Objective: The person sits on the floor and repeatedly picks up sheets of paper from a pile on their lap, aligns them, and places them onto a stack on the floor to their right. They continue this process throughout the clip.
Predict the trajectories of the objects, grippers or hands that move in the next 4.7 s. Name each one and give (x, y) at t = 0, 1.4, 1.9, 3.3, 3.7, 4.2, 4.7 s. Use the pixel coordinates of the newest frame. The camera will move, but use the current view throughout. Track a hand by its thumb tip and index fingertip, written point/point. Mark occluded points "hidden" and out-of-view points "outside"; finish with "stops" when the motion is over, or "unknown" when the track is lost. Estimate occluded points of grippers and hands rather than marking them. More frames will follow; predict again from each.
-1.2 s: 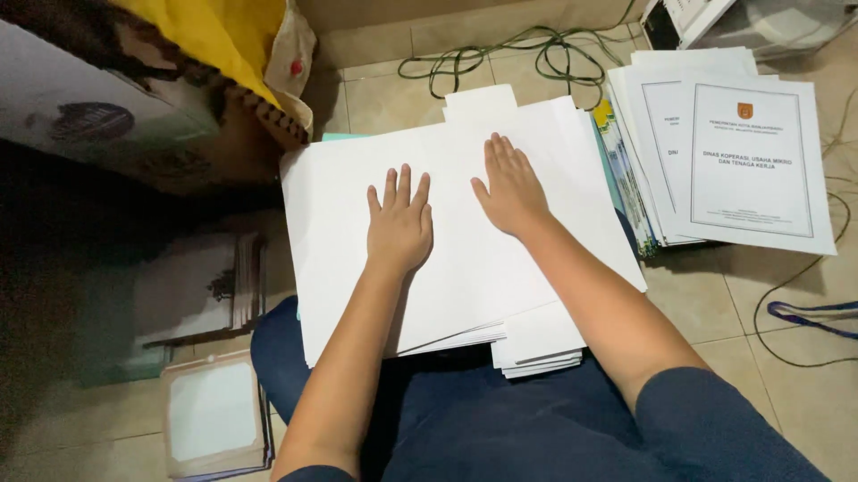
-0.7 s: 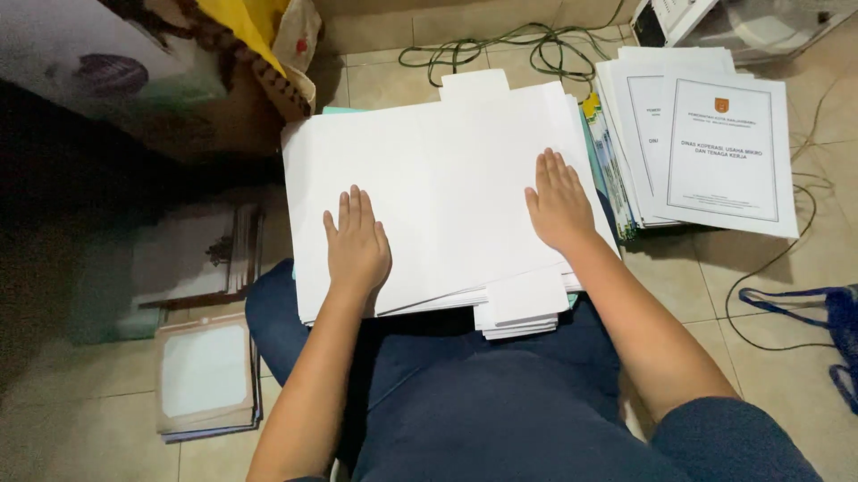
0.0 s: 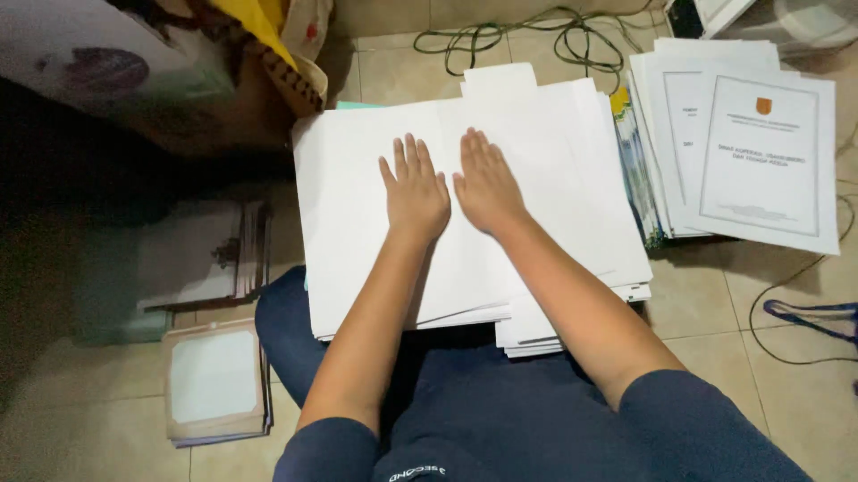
white paper folder with eagle emblem: (469, 217) (469, 217) (469, 217) (469, 217) (467, 214) (525, 203) (605, 134)
left hand: (438, 187)/(416, 155) (403, 231)/(377, 199) (407, 230)/(382, 200) (425, 304)/(422, 267) (439, 310)/(423, 290) (473, 276)/(494, 238) (563, 227)/(550, 184)
right hand: (457, 176)/(468, 138) (559, 244)/(575, 207) (403, 206)/(404, 165) (559, 254)/(586, 222) (582, 227)/(606, 212) (652, 198)/(635, 179) (676, 258)/(665, 272)

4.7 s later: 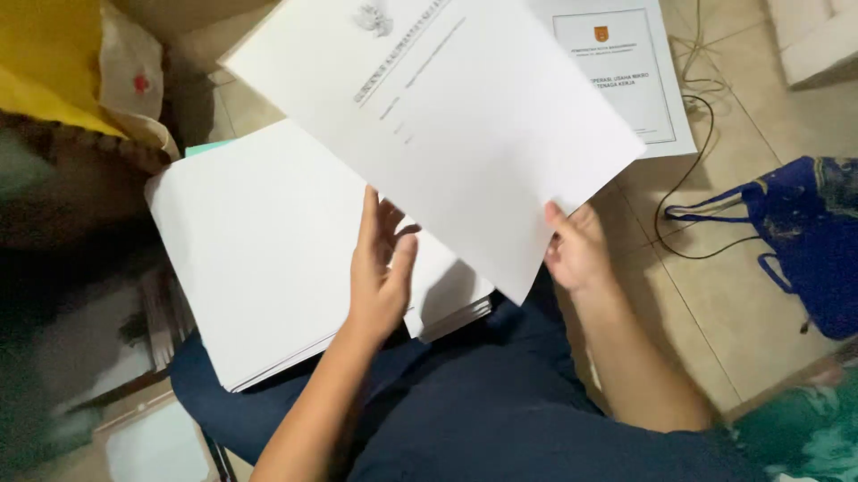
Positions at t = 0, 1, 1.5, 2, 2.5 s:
white paper folder with eagle emblem: (442, 120) (620, 75) (590, 84) (568, 98) (568, 98)
left hand: (416, 233)/(395, 192) (343, 272)/(340, 244) (349, 274)/(348, 249) (406, 302)/(389, 260) (416, 329)/(393, 261)
right hand: (556, 214)/(552, 229) (629, 139)/(657, 116) (619, 141)/(637, 129) (441, 318)/(428, 275) (451, 329)/(429, 281)

